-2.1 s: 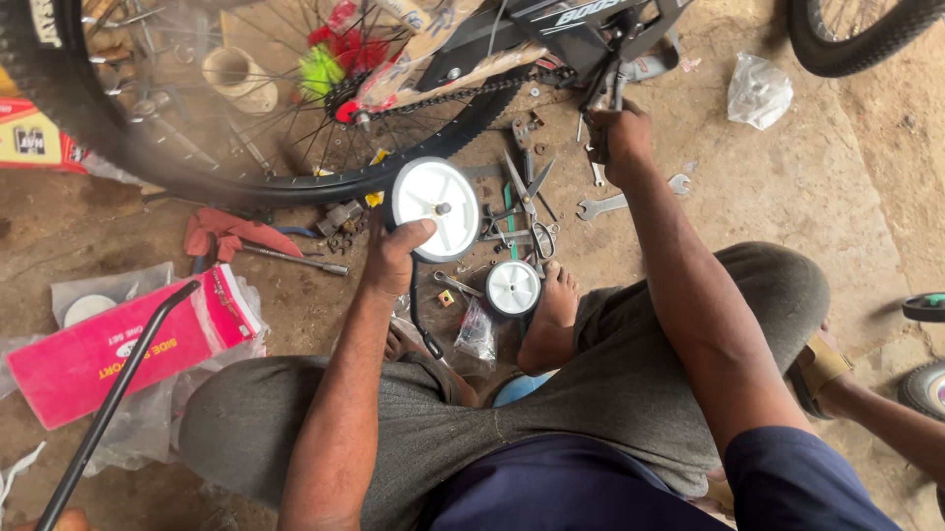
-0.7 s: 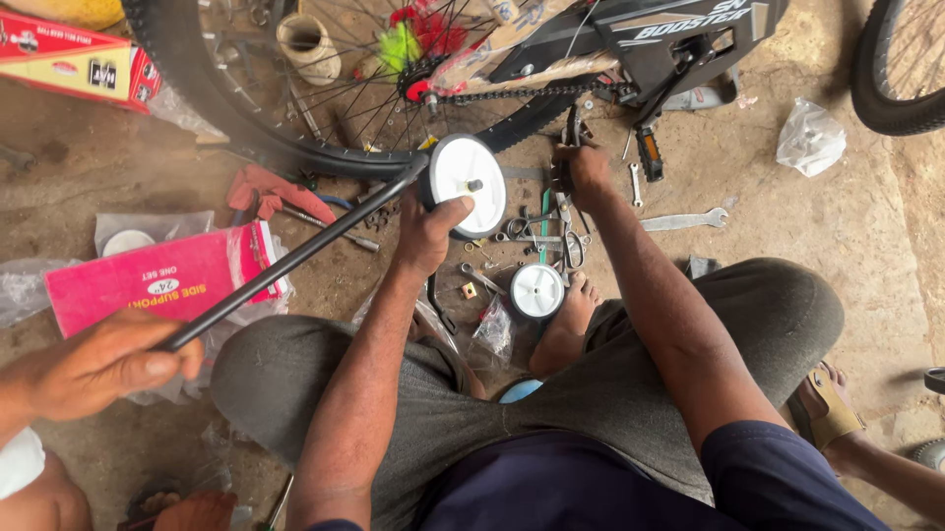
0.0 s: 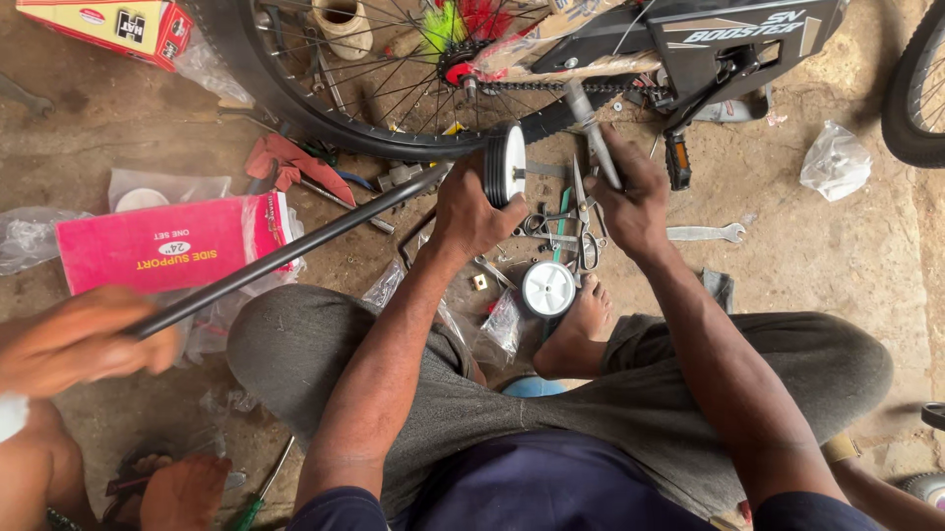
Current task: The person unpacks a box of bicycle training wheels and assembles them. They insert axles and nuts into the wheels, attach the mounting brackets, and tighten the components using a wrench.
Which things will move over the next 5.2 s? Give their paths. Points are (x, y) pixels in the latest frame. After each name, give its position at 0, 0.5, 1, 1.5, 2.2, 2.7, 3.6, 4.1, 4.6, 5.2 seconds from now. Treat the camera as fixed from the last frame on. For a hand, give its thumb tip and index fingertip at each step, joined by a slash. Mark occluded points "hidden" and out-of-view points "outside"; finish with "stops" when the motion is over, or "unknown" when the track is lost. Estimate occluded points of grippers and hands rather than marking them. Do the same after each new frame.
white training wheel with black support arm: (506, 165) (502, 182) (519, 215) (516, 219) (533, 223) (522, 209) (528, 243) (525, 228) (524, 169) (532, 196)
metal pliers: (592, 130) (582, 182) (613, 278) (582, 269) (584, 193) (619, 188) (607, 285) (610, 247) (561, 254) (557, 273)
left hand: (515, 200)/(506, 182) (484, 190)/(499, 156) (491, 180)/(521, 184) (472, 156)/(523, 175) (511, 179)/(531, 212) (504, 179)/(530, 193) (520, 188)/(548, 211) (508, 178)/(533, 200) (529, 190)/(526, 177) (539, 237)/(538, 195)
right hand: (591, 183)/(597, 129) (584, 230)/(585, 201) (615, 295)/(595, 270) (618, 286)/(597, 255) (621, 205)/(597, 184) (622, 238)/(618, 194) (625, 301)/(593, 276) (636, 265)/(613, 239) (562, 299)/(547, 290) (570, 314)/(547, 305)

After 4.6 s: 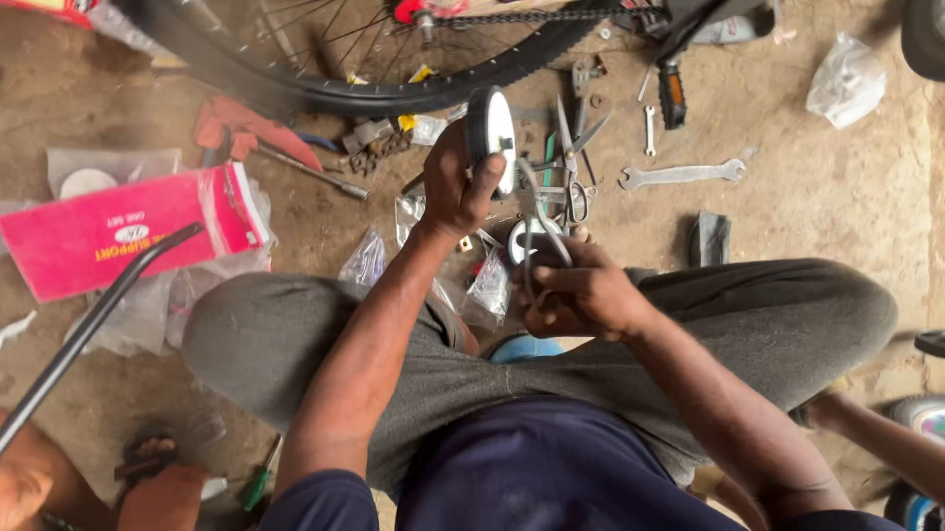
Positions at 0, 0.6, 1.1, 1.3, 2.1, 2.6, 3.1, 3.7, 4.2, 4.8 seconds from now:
white training wheel with black support arm: (492, 142) (501, 172) (515, 161) (497, 153) (486, 177) (496, 185) (490, 170) (512, 200) (514, 204) (494, 193)
metal pliers: (540, 229) (537, 250) (519, 237) (512, 223) (451, 346) (579, 210) (590, 192) (534, 291) (527, 283) (520, 262)
left hand: (497, 166)/(497, 148) (511, 218)/(510, 168) (522, 206)/(508, 138) (504, 195)/(494, 141) (460, 162)/(474, 135) (518, 190)/(496, 203) (526, 181)/(485, 191) (502, 211)/(517, 188) (502, 222)/(516, 196) (490, 205)/(499, 173)
right hand: (544, 277)/(528, 268) (553, 293)/(529, 283) (525, 275)/(508, 272) (512, 273)/(516, 255) (511, 384)/(478, 367) (571, 225)/(564, 228) (585, 230)/(577, 234) (542, 331)/(517, 328) (536, 323)/(508, 313) (534, 303)/(516, 302)

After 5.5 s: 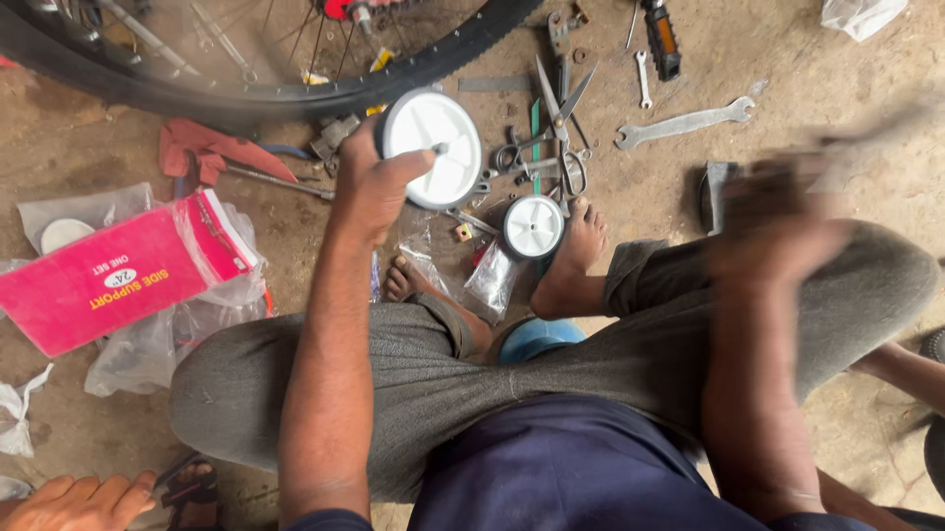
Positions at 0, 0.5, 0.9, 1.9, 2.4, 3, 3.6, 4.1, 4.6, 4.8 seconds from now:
white training wheel with black support arm: (431, 149) (418, 176) (464, 192) (501, 196) (503, 198) (455, 173) (423, 183) (420, 136) (429, 126) (429, 131)
metal pliers: (864, 136) (499, 240) (527, 232) (563, 239) (561, 236) (560, 179) (487, 225) (538, 174) (502, 119) (490, 119)
left hand: (423, 158)/(421, 114) (409, 186)/(415, 136) (460, 203)/(456, 161) (496, 209)/(489, 178) (498, 209)/(491, 168) (454, 183)/(457, 144) (412, 196)/(423, 148) (408, 142)/(411, 105) (423, 130)/(414, 94) (423, 131)/(414, 93)
right hand: (806, 174)/(790, 170) (514, 273)/(511, 290) (541, 271)/(538, 282) (579, 271)/(584, 287) (585, 273)/(580, 264) (580, 237)/(569, 207) (530, 243)/(506, 246) (576, 202)/(557, 157) (566, 132)/(522, 82) (558, 128)/(514, 81)

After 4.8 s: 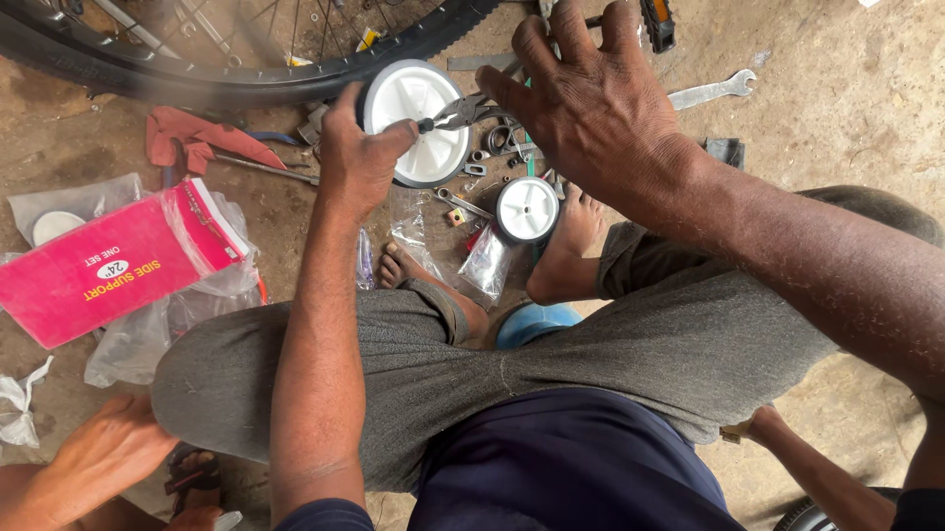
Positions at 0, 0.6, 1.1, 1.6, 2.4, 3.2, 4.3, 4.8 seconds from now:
white training wheel with black support arm: (415, 124) (422, 126) (435, 132) (435, 127) (441, 140) (522, 267) (503, 259) (494, 230)
metal pliers: (475, 109) (447, 112) (496, 177) (413, 125) (563, 109) (586, 220) (513, 252) (499, 239)
left hand: (409, 124)/(398, 86) (416, 131)/(401, 87) (424, 139)/(412, 100) (427, 131)/(415, 91) (426, 141)/(423, 103) (521, 206)/(544, 212) (514, 180)/(516, 227) (486, 155)/(513, 196)
right hand: (546, 115)/(498, 68) (539, 93)/(480, 56) (539, 188)/(551, 205) (517, 108)/(476, 64) (533, 152)/(544, 121) (670, 191)/(605, 135) (595, 190)/(524, 188) (581, 191)/(513, 162)

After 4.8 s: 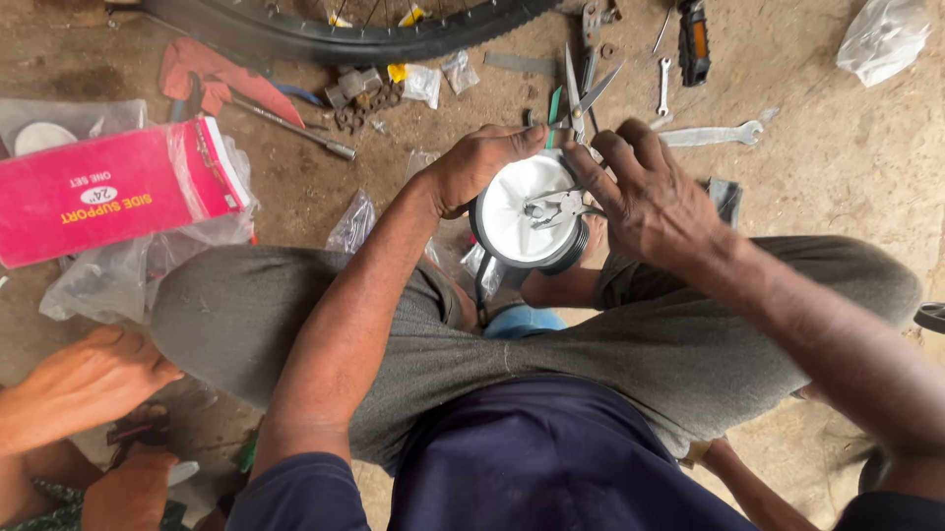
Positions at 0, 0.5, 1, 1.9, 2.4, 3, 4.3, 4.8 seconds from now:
white training wheel with black support arm: (527, 211) (527, 198) (476, 140) (459, 80) (479, 117) (436, 91) (414, 69) (443, 71)
metal pliers: (561, 207) (558, 200) (537, 133) (490, 189) stops
left hand: (540, 133)/(549, 182) (533, 116)/(539, 162) (483, 92)/(475, 105) (466, 68)/(446, 24) (490, 95)/(482, 76) (394, 59)/(424, 93) (366, 56)/(403, 29) (410, 63)/(442, 50)
right hand: (618, 189)/(563, 145) (598, 194)/(584, 152) (566, 164)/(555, 112) (564, 179)/(571, 163) (497, 241)/(498, 239) (492, 188)/(496, 179) (453, 207)/(443, 196) (502, 61)/(516, 53)

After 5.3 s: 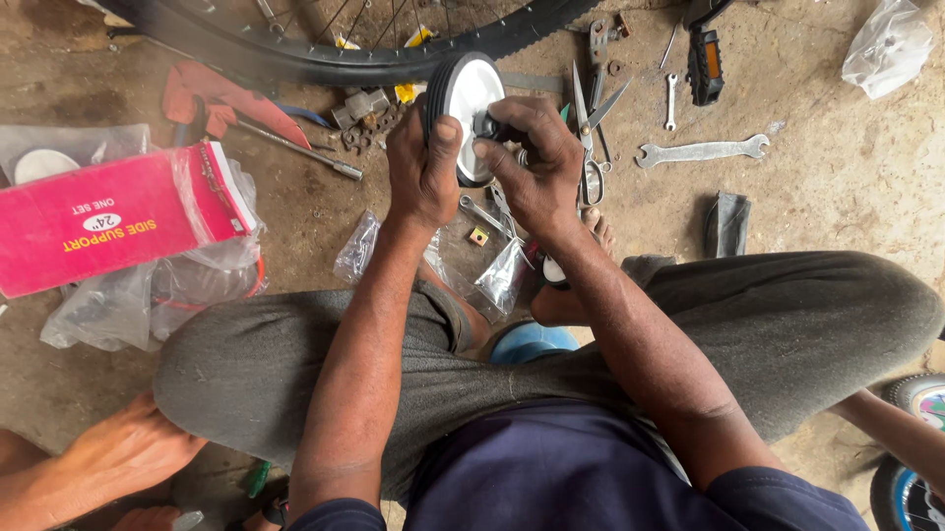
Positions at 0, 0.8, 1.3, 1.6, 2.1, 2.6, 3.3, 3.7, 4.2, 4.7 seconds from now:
white training wheel with black support arm: (467, 118) (466, 119) (465, 119) (461, 131) (456, 127) (464, 136) (452, 125) (526, 68) (665, 108) (667, 127)
second white training wheel: (557, 270) (557, 270) (557, 270) (557, 270) (557, 270) (557, 270) (557, 270) (557, 270) (557, 270) (602, 209)
small black hub cap: (489, 128) (488, 120) (485, 123) (478, 135) (472, 129) (468, 128) (463, 126) (580, 111) (667, 100) (668, 121)
left hand: (444, 127)/(463, 102) (451, 137)/(464, 109) (449, 136)/(462, 109) (446, 140)/(463, 118) (431, 128)/(456, 105) (465, 156)/(471, 137) (401, 128)/(422, 106) (473, 82)/(485, 92) (534, 116)/(516, 121) (454, 88)/(435, 109)
right hand: (473, 148)/(490, 114) (484, 145)/(497, 112) (476, 152)/(490, 114) (477, 156)/(483, 126) (479, 135)/(488, 91) (477, 55)/(462, 86) (514, 114)/(501, 96) (562, 158)/(559, 139) (634, 178)/(646, 167) (587, 199)/(595, 167)

